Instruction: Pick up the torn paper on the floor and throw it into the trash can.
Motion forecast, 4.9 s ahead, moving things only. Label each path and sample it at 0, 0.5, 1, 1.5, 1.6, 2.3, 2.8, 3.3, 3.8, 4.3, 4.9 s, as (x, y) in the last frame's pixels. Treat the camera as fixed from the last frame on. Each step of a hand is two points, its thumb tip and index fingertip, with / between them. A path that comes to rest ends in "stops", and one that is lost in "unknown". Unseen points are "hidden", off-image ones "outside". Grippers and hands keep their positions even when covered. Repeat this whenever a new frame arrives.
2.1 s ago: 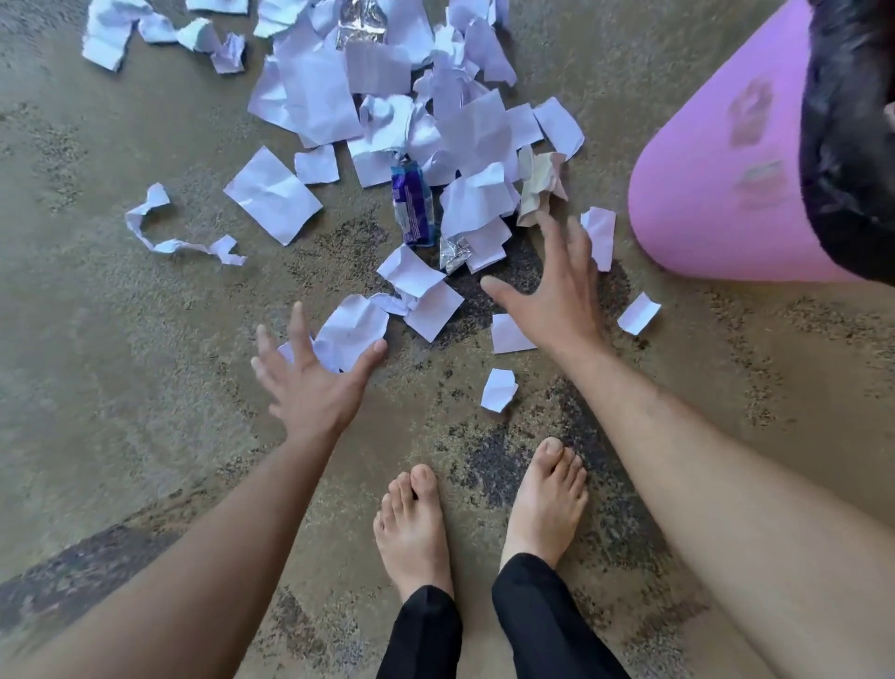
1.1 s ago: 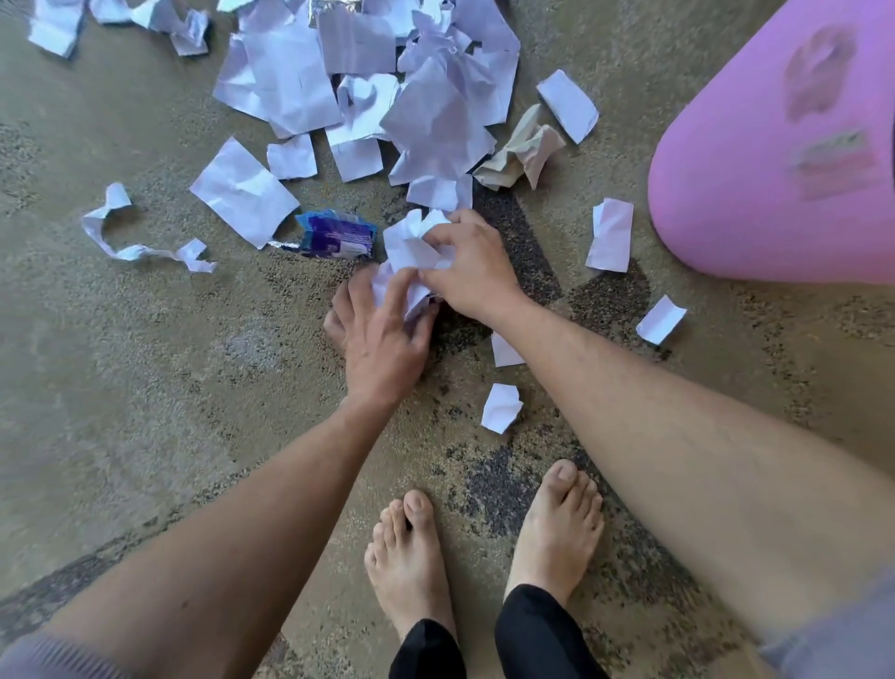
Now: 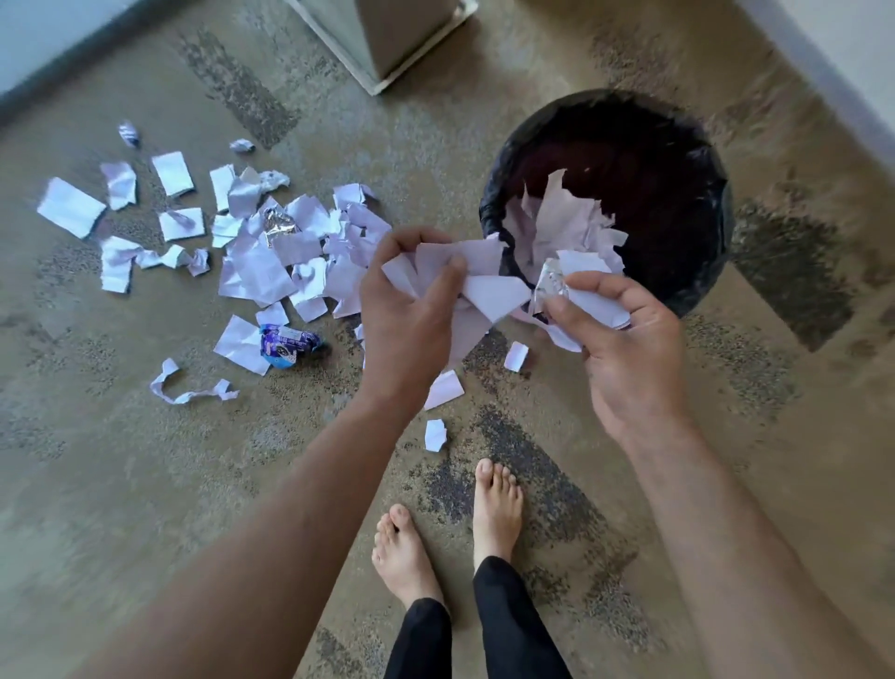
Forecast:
bunch of white paper scraps: (454, 284) (570, 227) hidden hidden hidden hidden hidden hidden hidden hidden hidden
bunch of paper scraps with foil: (580, 294) (605, 250) hidden hidden hidden hidden hidden hidden hidden hidden hidden
rectangular white paper scrap: (443, 389) (443, 389) (443, 389) (443, 389) (443, 389) (458, 382) (445, 393) (556, 281) (586, 198) stops
small folded paper scrap: (516, 356) (516, 356) (516, 356) (517, 357) (514, 357) (477, 314) (482, 360) (672, 280) hidden hidden hidden
folded white paper scrap: (475, 313) (475, 313) (475, 313) (475, 313) (475, 313) (472, 307) (477, 357) (651, 253) (632, 221) hidden hidden
left hand: (456, 261)/(444, 248) (600, 207)/(556, 151) (433, 336)/(412, 316) (462, 445)/(456, 409) (451, 444)/(452, 416) (457, 395)/(443, 372) (446, 389)/(436, 397) (590, 255)/(576, 257) (570, 245)/(564, 199) (321, 314)/(290, 274) (298, 249)/(234, 209)
right hand: (547, 305)/(566, 285) (636, 251)/(667, 208) (526, 364)/(523, 349) (500, 360)/(515, 337) (498, 361)/(506, 341) (458, 327)/(478, 301) (474, 367)/(468, 350) (631, 261)/(643, 238) (630, 248)/(652, 197) (363, 299)/(390, 228) (319, 285)/(314, 209)

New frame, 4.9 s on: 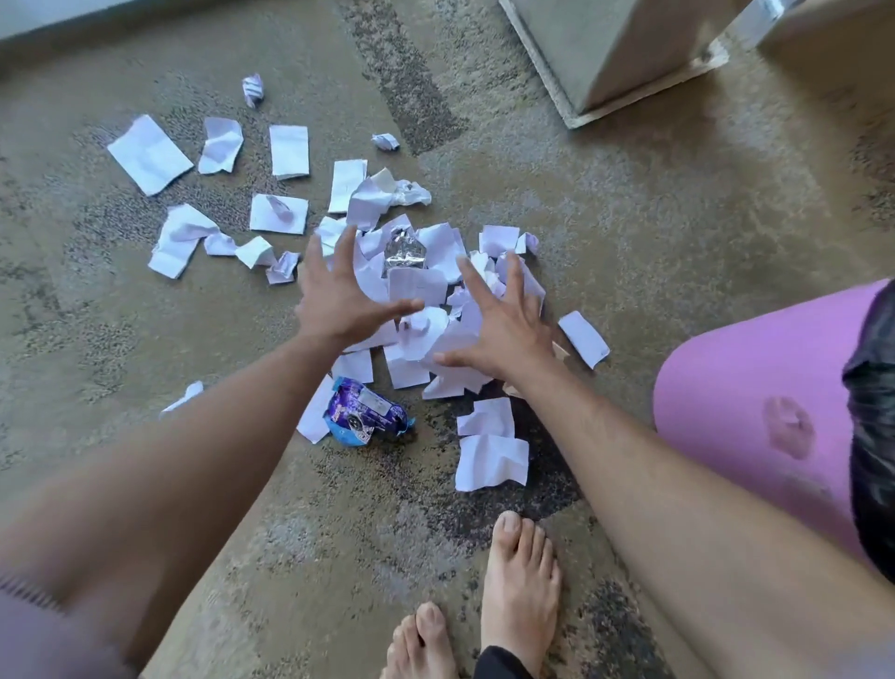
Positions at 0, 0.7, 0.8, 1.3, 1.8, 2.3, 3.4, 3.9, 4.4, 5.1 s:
large bunch of torn white paper: (417, 308) (444, 345) (449, 351) (633, 401) outside outside outside hidden hidden hidden
bunch of white and beige paper scraps: hidden hidden hidden hidden (485, 298) (485, 298) (485, 298) (464, 290) (458, 338) (451, 372)
left hand: (422, 301)/(352, 226) (406, 329)/(406, 298) (405, 334)/(407, 307) (654, 407)/(633, 344) outside outside (490, 376)/(449, 323) (463, 265)/(435, 215) (453, 359)/(447, 329) (435, 392)/(441, 370)
right hand: (436, 358)/(461, 255) (467, 359)/(458, 338) (481, 366)/(476, 343) (807, 425)/(881, 381) outside outside (552, 393)/(596, 344) (471, 278)/(497, 226) (489, 335)/(483, 317) (476, 372)/(469, 342)

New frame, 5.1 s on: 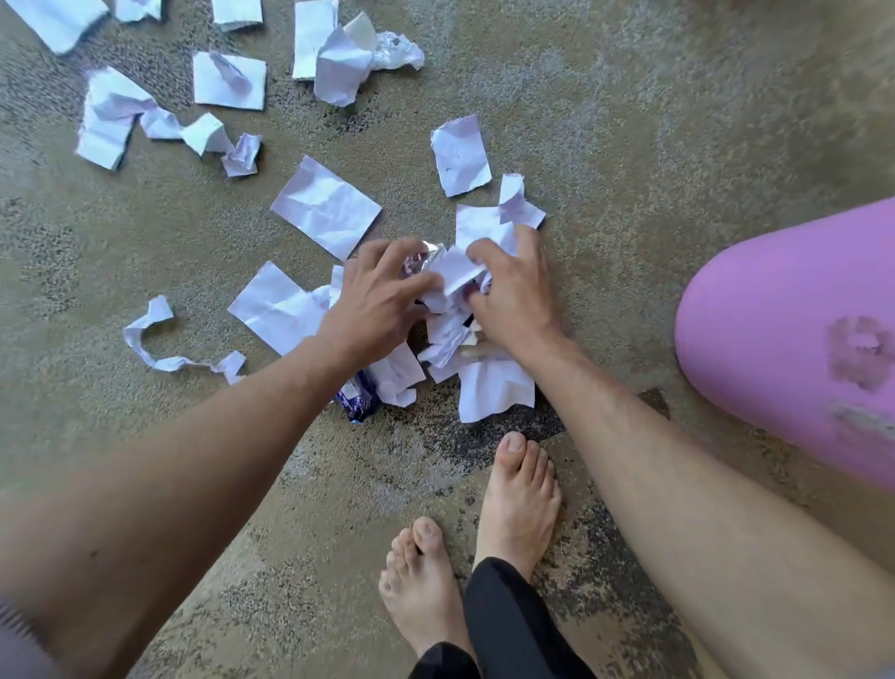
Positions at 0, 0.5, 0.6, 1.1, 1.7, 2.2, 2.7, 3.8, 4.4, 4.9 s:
bunch of white and beige paper scraps: (450, 287) (461, 317) (471, 318) (881, 394) outside outside stops
purple and blue snack wrapper: (357, 396) (357, 396) (357, 396) (357, 396) (357, 396) (357, 396) (357, 396) (429, 347) (420, 358) outside
handful of white paper scraps: (494, 386) (494, 386) (494, 386) (494, 386) (494, 386) (494, 386) (494, 386) (470, 352) (517, 383) outside
left hand: (432, 310)/(437, 284) (430, 301)/(436, 289) (428, 307)/(440, 292) outside outside outside (407, 425)/(339, 348) (434, 371)/(450, 349) (432, 382)/(440, 373) unknown
right hand: (478, 287)/(471, 252) (488, 315)/(484, 297) (503, 319)/(505, 298) outside unknown

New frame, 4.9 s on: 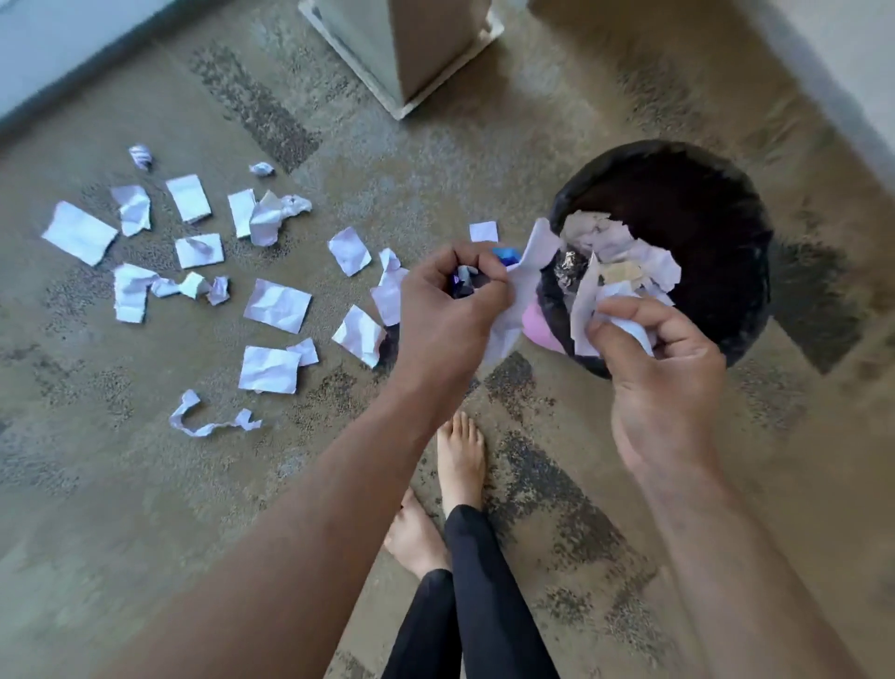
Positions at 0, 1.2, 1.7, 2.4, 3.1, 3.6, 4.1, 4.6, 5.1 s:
purple and blue snack wrapper: (478, 269) (634, 325) stops
handful of white paper scraps: (604, 315) (616, 268) hidden hidden hidden hidden hidden hidden hidden
bunch of creased white paper: (268, 370) (268, 370) (268, 370) (312, 339) (321, 347) (334, 355) (339, 369) (361, 363) (656, 246)
bunch of crumpled white paper: (359, 335) (359, 335) (359, 335) (355, 325) (358, 337) (363, 339) (370, 361) (419, 361) (739, 266)
left hand: (505, 299)/(503, 289) (380, 318)/(366, 304) (295, 350)/(256, 340) (322, 332)/(298, 316) (349, 339)/(328, 306) (363, 367)/(341, 341) (343, 355)/(336, 355) (364, 340)/(345, 340) (680, 169)/(667, 184)
right hand: (589, 320)/(601, 310) (426, 297)/(437, 265) (440, 262)/(469, 234) (363, 313)/(364, 278) (350, 331)/(347, 296) (367, 352)/(354, 316) (380, 354)/(378, 351) (419, 365)/(427, 354) (725, 266)/(760, 265)

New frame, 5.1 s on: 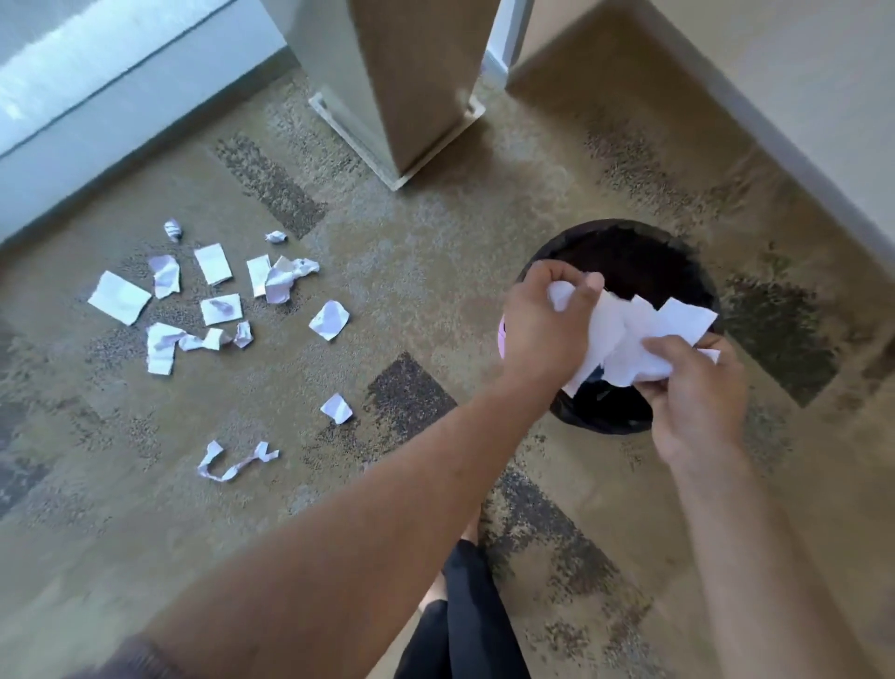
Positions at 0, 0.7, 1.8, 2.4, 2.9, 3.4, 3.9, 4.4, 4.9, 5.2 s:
bunch of creased white paper: (587, 325) (561, 328) hidden hidden hidden hidden hidden hidden hidden hidden
bunch of crumpled white paper: (654, 340) (594, 321) hidden hidden hidden hidden hidden hidden hidden hidden
long twisted paper strip: (231, 472) (231, 472) (231, 472) (277, 444) (302, 440) (317, 428) (504, 358) hidden hidden hidden
small bunch of white paper scraps: hidden (478, 412) (487, 408) (333, 407) (323, 408) (380, 407) (572, 377) (625, 341) hidden hidden
left hand: (595, 271)/(587, 282) (476, 322)/(491, 319) (240, 446)/(203, 441) (270, 449)/(268, 434) (301, 445)/(307, 436) (324, 440)/(333, 422) (509, 365)/(523, 344) (555, 348)/(561, 305) (332, 405)/(330, 382) (199, 404)/(197, 385)
right hand: (647, 339)/(671, 339) (613, 340)/(622, 322) (493, 418)/(491, 397) (343, 425)/(341, 389) (334, 413)/(334, 411) (363, 414)/(370, 414) (550, 368)/(555, 370) (605, 389)/(650, 346) (389, 380)/(390, 350) (292, 374)/(297, 340)

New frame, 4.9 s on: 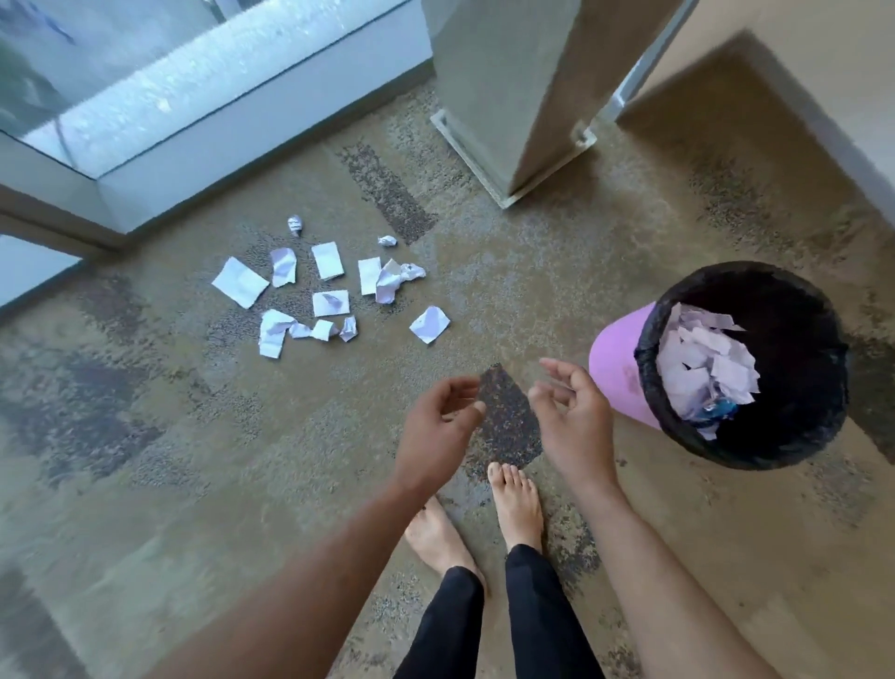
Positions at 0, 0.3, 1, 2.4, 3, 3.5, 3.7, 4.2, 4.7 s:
twisted white paper scraps: (277, 330) (277, 330) (277, 330) (327, 303) (338, 323) (425, 311) (530, 317) (724, 330) (717, 336)
bunch of folded and crumpled paper: (429, 325) (429, 325) (429, 325) (357, 293) (377, 310) (475, 313) (596, 332) (771, 361) (735, 353)
left hand: (482, 407)/(484, 386) (357, 394)/(352, 376) (288, 340)/(253, 323) (337, 315)/(334, 308) (342, 323)/(338, 319) (438, 314)/(430, 307) (542, 323)/(539, 314) (746, 339)/(741, 336) (641, 289)/(652, 296)
right hand: (537, 389)/(541, 361) (439, 374)/(442, 344) (400, 332)/(420, 306) (362, 297)/(359, 287) (367, 322)/(370, 311) (452, 316)/(450, 307) (561, 325)/(567, 316) (752, 354)/(755, 357) (667, 332)/(684, 312)

